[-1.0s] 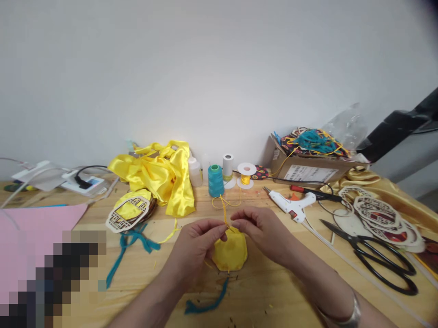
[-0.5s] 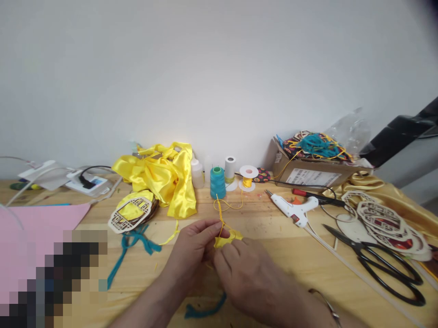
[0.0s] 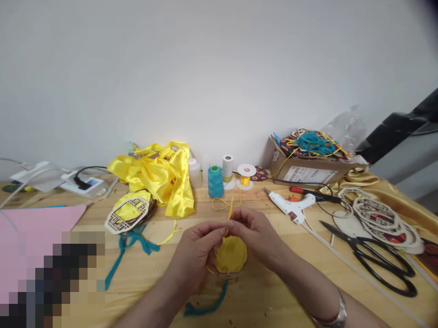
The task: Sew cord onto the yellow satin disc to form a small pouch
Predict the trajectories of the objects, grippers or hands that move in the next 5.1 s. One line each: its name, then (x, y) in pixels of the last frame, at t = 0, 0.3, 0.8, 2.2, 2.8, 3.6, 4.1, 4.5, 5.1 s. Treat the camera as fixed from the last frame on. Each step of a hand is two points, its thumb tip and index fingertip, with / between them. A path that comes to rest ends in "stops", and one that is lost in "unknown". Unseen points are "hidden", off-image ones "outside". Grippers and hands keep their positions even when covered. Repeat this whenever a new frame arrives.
left hand: (229, 229)/(232, 227) (231, 231)/(235, 230) (231, 231)/(233, 236) (234, 238)/(232, 233) (234, 232)/(233, 240) (229, 230)/(234, 230) (232, 235)/(238, 230) (232, 237)/(239, 230) (234, 235)/(236, 240)
right hand: (227, 222)/(229, 227) (230, 224)/(236, 231) (232, 227)/(233, 233) (232, 225)/(237, 232) (232, 230)/(232, 235) (228, 224)/(230, 237) (230, 224)/(234, 233) (232, 228)/(240, 236) (233, 232)/(240, 240)

